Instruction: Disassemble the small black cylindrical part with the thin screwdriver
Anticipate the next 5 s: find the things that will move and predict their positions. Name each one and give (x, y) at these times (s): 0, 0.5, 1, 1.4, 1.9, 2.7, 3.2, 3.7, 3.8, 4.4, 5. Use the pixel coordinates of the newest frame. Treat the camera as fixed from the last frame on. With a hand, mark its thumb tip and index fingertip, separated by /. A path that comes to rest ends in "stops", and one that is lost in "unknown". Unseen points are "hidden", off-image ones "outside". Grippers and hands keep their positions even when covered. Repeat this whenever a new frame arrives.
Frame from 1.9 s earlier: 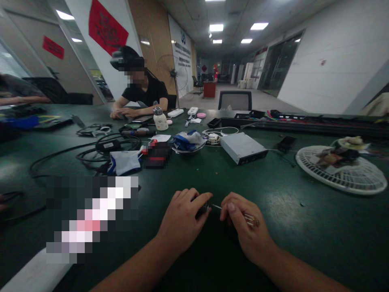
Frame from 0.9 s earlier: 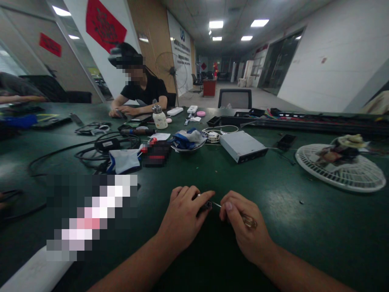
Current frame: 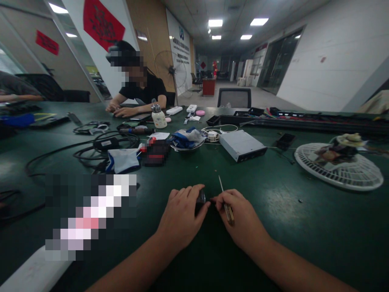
small black cylindrical part: (200, 200) (203, 203) (205, 208) (205, 211) (195, 197) (197, 201) stops
thin screwdriver with amber handle: (226, 203) (236, 197) (236, 198) (233, 196) (235, 213) (233, 216) (230, 222) (233, 220) (231, 217) (233, 221) (229, 221)
left hand: (206, 202)/(205, 188) (209, 205)/(208, 195) (211, 213)/(210, 205) (209, 212)/(212, 208) (199, 200)/(197, 192) (201, 203)/(201, 195) stops
right hand: (223, 210)/(218, 212) (220, 206)/(230, 207) (218, 207)/(230, 208) (215, 210)/(223, 205) (236, 205)/(216, 212) (225, 210)/(213, 216) (221, 221)/(211, 225) (225, 211)/(215, 222) (224, 214)/(213, 221) (224, 214)/(215, 224) (222, 218)/(212, 225)

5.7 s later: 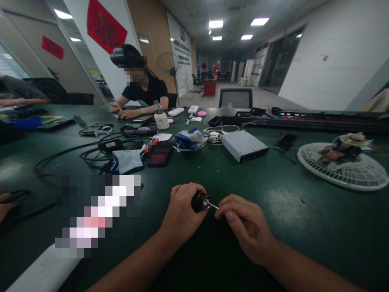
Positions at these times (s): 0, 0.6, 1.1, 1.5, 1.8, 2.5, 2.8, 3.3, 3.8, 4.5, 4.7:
thin screwdriver with amber handle: (234, 217) (238, 216) (235, 220) (239, 216) (235, 222) (236, 217) (234, 221) (235, 216) (234, 216) (242, 206) (240, 195)
right hand: (225, 213)/(217, 222) (229, 208)/(223, 221) (225, 214)/(222, 227) (230, 206)/(227, 222) (223, 216)/(220, 228) (227, 208)/(224, 224) (223, 216)/(219, 228) (223, 211)/(219, 221) (224, 212)/(220, 222) (237, 198)/(229, 205) (227, 196)/(225, 197)

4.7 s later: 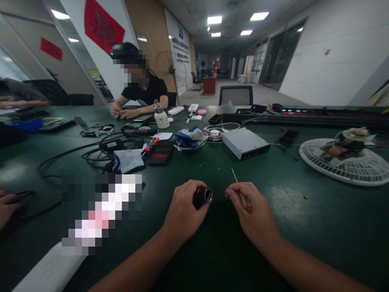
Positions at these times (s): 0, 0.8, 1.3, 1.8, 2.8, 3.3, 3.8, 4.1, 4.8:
small black cylindrical part: (203, 196) (205, 201) (208, 206) (208, 209) (202, 204) (203, 207) stops
thin screwdriver with amber handle: (241, 192) (239, 196) (237, 194) (233, 195) (238, 214) (237, 221) (239, 226) (238, 223) (241, 221)
small round metal insert: (227, 195) (218, 200) hidden hidden hidden hidden hidden hidden hidden
left hand: (207, 198)/(208, 191) (207, 203)/(212, 196) (213, 210)/(219, 200) (211, 212)/(218, 204) (207, 202)/(201, 200) (209, 204)/(201, 204) stops
right hand: (228, 193)/(227, 194) (226, 204)/(235, 208) (225, 205)/(233, 206) (221, 207)/(224, 202) (235, 208)/(220, 219) (235, 218)/(219, 230) (236, 223)/(220, 235) (235, 220)/(220, 231) (238, 214)/(225, 226)

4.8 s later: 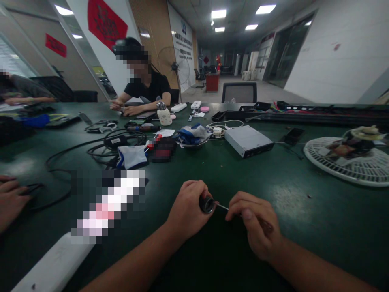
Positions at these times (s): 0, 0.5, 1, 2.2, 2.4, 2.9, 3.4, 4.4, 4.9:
thin screwdriver with amber handle: (244, 217) (241, 222) (244, 224) (245, 222) (242, 222) (244, 222) (244, 220) (243, 225) (242, 224)
right hand: (242, 210)/(227, 222) (238, 220)/(224, 230) (240, 221)/(229, 234) (241, 216)/(230, 230) (239, 221)/(226, 231) (239, 216)/(231, 231) (240, 215)/(230, 228) (240, 223)/(231, 238) (239, 224)/(228, 235)

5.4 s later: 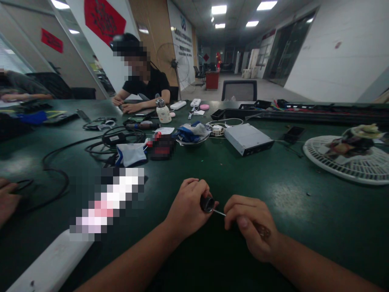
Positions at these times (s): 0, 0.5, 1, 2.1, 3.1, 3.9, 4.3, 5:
right hand: (237, 221)/(228, 233) (239, 223)/(230, 238) (239, 213)/(229, 228) (238, 213)/(230, 226) (237, 218)/(229, 232) (236, 226)/(230, 236) (236, 228)/(225, 235) (239, 220)/(228, 230)

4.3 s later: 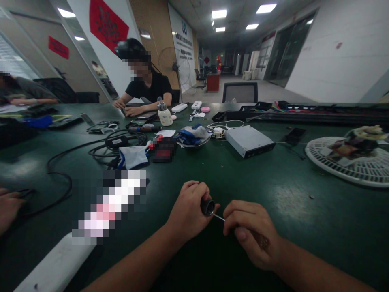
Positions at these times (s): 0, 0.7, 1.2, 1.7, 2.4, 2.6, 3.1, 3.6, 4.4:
small black cylindrical part: (208, 207) (209, 206) (208, 205) (209, 203) (206, 196) (206, 196) (207, 197) (209, 199) (210, 199)
thin screwdriver with amber handle: (241, 228) (245, 223) (242, 222) (251, 215) (230, 199) (228, 197) (224, 194) (235, 193) (233, 195)
left hand: (216, 205)/(205, 203) (214, 205)/(207, 204) (215, 206)/(208, 199) (214, 204)/(215, 198) (204, 199)/(214, 188) (204, 198)/(215, 187) (205, 199)/(216, 189) (210, 201)/(219, 191) (211, 201)/(219, 191)
right hand: (237, 231)/(227, 239) (241, 224)/(230, 234) (232, 221)/(224, 231) (244, 204)/(240, 223) (231, 213)/(222, 206) (233, 214)/(222, 207) (232, 217)/(218, 217) (226, 207)/(228, 204) (230, 204)/(226, 206)

